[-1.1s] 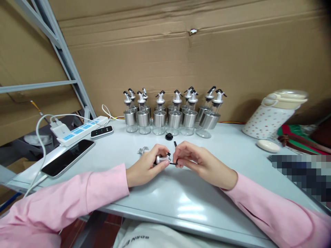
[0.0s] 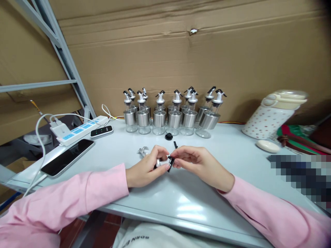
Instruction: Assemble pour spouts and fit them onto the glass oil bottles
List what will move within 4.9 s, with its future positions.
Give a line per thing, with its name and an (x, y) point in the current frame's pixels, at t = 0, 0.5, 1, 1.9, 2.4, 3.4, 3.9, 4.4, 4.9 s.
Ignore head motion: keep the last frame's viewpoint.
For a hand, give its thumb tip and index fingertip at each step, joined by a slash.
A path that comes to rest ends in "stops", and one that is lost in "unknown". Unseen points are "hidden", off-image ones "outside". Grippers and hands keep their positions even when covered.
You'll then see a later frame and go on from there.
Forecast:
black spout lever: (171, 165) (168, 182) (161, 185) (173, 165) (173, 170) (173, 164) stops
left hand: (168, 165)/(168, 159) (169, 167)/(170, 160) (165, 159)/(166, 154) (167, 164)/(167, 156) (172, 174)/(172, 165) (168, 168)/(168, 161) (171, 172)/(168, 163) (171, 174)/(172, 164) (171, 173)/(172, 163)
right hand: (174, 161)/(171, 159) (172, 164)/(172, 162) (167, 203)/(162, 197) (176, 169)/(177, 172) (176, 170)/(176, 175) (175, 158)/(175, 160) (175, 156)/(174, 157) (176, 165)/(175, 160) (175, 164)/(174, 160)

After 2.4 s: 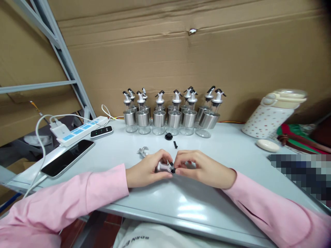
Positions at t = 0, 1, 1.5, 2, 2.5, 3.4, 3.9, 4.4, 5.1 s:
black spout lever: (173, 170) (173, 164) (175, 163) (176, 166) (175, 165) (173, 164) (176, 161) (175, 165) (173, 168)
left hand: (172, 174)/(171, 165) (167, 168)/(168, 161) (171, 172)/(168, 163) (171, 174)/(172, 164) (171, 173)/(172, 163) (169, 171)/(170, 159) (169, 170)/(170, 159) (170, 173)/(170, 161) (169, 176)/(165, 170)
right hand: (176, 170)/(176, 175) (175, 158)/(175, 160) (175, 156)/(174, 157) (175, 165)/(174, 160) (174, 164)/(174, 160) (174, 164)/(170, 158) (176, 157)/(175, 152) (175, 167)/(174, 160) (173, 167)/(173, 165)

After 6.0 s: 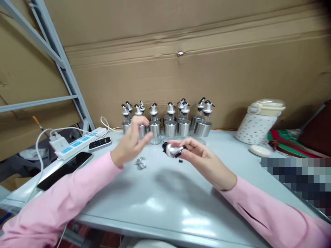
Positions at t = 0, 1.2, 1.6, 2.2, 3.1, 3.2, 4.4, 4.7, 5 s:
silver pour spout with black stopper: (172, 150) (196, 139) (194, 143) (205, 134) (179, 142) (178, 144) (178, 153) (173, 160) (176, 159)
black spout lever: (180, 152) (200, 129) (198, 132) (214, 122) (181, 124) (180, 126) (185, 141) (182, 135) (179, 128)
glass oil bottle with steel sleeve: hidden (154, 99) (148, 77) (170, 174) (172, 188) (171, 188) (169, 191) stops
left hand: (150, 134)/(148, 126) (154, 84)/(153, 82) (155, 29)/(150, 38) (175, 153)/(176, 149) (177, 171)/(168, 151) (177, 171)/(169, 150) (178, 172)/(174, 153) (177, 172)/(173, 157) (178, 173)/(176, 161)
right hand: (181, 150)/(182, 149) (200, 131)/(197, 125) (196, 134)/(193, 129) (211, 129)/(210, 121) (174, 131)/(175, 124) (173, 134)/(173, 127) (134, 96)/(154, 126) (123, 106)/(156, 138) (133, 106)/(172, 138)

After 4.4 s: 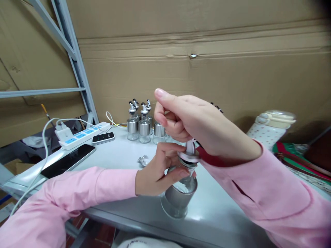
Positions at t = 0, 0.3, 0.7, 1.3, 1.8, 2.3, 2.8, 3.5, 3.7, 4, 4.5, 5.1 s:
silver pour spout with black stopper: (190, 154) hidden hidden (184, 132) (165, 106) (159, 112) (161, 112) stops
black spout lever: (198, 143) (195, 137) (192, 130) (187, 120) (166, 100) (159, 106) stops
glass oil bottle with steel sleeve: hidden hidden (178, 193) (178, 158) (164, 130) (160, 133) (160, 133) (161, 130) stops
silver pour spout body: (143, 161) (143, 161) (143, 161) (143, 161) (143, 161) (143, 161) (143, 161) (143, 161) (143, 161) (147, 162) (170, 160) (171, 164)
left hand: (186, 173)/(184, 154) (185, 173)/(184, 158) (186, 174)/(186, 162) (180, 146)/(174, 134) (168, 115)/(160, 109) (161, 118)/(156, 113) (159, 124)/(160, 114) (157, 130)/(163, 111) (158, 144)/(161, 129) (145, 170)/(151, 162) (164, 169)/(171, 173) (164, 176)/(178, 174)
right hand: (152, 93)/(170, 125) (144, 101)/(172, 137) (156, 101)/(189, 138) (224, 62)/(225, 86) (166, 132)/(167, 124) (164, 134)/(162, 127) (163, 135)/(161, 129) (163, 138)/(163, 129) (162, 140)/(160, 127) (164, 139)/(160, 128) (179, 164)/(177, 161) (176, 163)/(176, 164)

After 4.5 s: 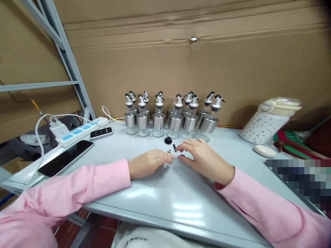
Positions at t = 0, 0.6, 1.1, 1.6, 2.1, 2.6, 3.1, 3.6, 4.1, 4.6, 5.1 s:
silver pour spout body: (169, 153) (170, 157) (170, 155) (170, 155) (170, 155) (172, 156) (177, 146) (180, 142) (182, 141) (175, 150) (173, 152)
small black nozzle tip: (183, 156) (183, 156) (183, 157) (176, 151) (175, 153) (176, 155) (184, 141) (188, 139) (190, 138) (183, 146) (181, 150)
round black stopper: (168, 141) (168, 141) (168, 141) (168, 141) (168, 141) (168, 141) (168, 141) (167, 142) (167, 153) stops
left hand: (163, 162)/(171, 166) (163, 169)/(177, 166) (166, 170)/(178, 165) (165, 171)/(177, 167) (165, 170)/(178, 167) (166, 172)/(179, 170) (164, 157)/(166, 143) (165, 146)/(170, 133) (166, 150)/(166, 150) (167, 156)/(170, 153) (167, 158)/(169, 154)
right hand: (178, 156)/(177, 153) (175, 155)/(175, 156) (186, 157)/(181, 159) (178, 154)/(177, 152) (175, 155)/(174, 153) (177, 157)/(171, 151) (184, 140)/(178, 141) (188, 137)/(181, 139) (189, 137)/(184, 138) (183, 145)/(176, 145) (180, 149)/(173, 147)

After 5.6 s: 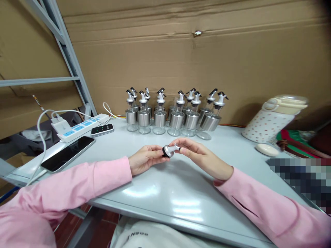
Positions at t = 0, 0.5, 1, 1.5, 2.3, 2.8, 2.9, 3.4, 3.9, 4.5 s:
silver pour spout body: (171, 149) (173, 150) (172, 148) (171, 151) (169, 158) (169, 161) (169, 161) (168, 158) (172, 154) (167, 153)
small black nozzle tip: (179, 148) hidden hidden hidden hidden hidden hidden hidden hidden (165, 144)
round black stopper: (166, 152) (169, 151) (171, 153) (171, 157) (169, 164) (169, 167) (169, 167) (168, 164) (174, 161) (168, 159)
left hand: (166, 153)/(166, 152) (168, 147)/(163, 151) (171, 157)/(167, 150) (173, 160)/(167, 153) (167, 171)/(164, 158) (167, 173)/(161, 162) (167, 174)/(160, 163) (166, 171)/(162, 160) (171, 168)/(171, 157) (168, 165)/(172, 156)
right hand: (179, 148)/(172, 146) (173, 154)/(170, 148) (171, 159)/(167, 151) (172, 161)/(167, 155) (176, 172)/(170, 164) (174, 174)/(170, 167) (173, 174)/(170, 168) (174, 170)/(168, 163) (179, 165)/(178, 159) (184, 151)/(176, 146)

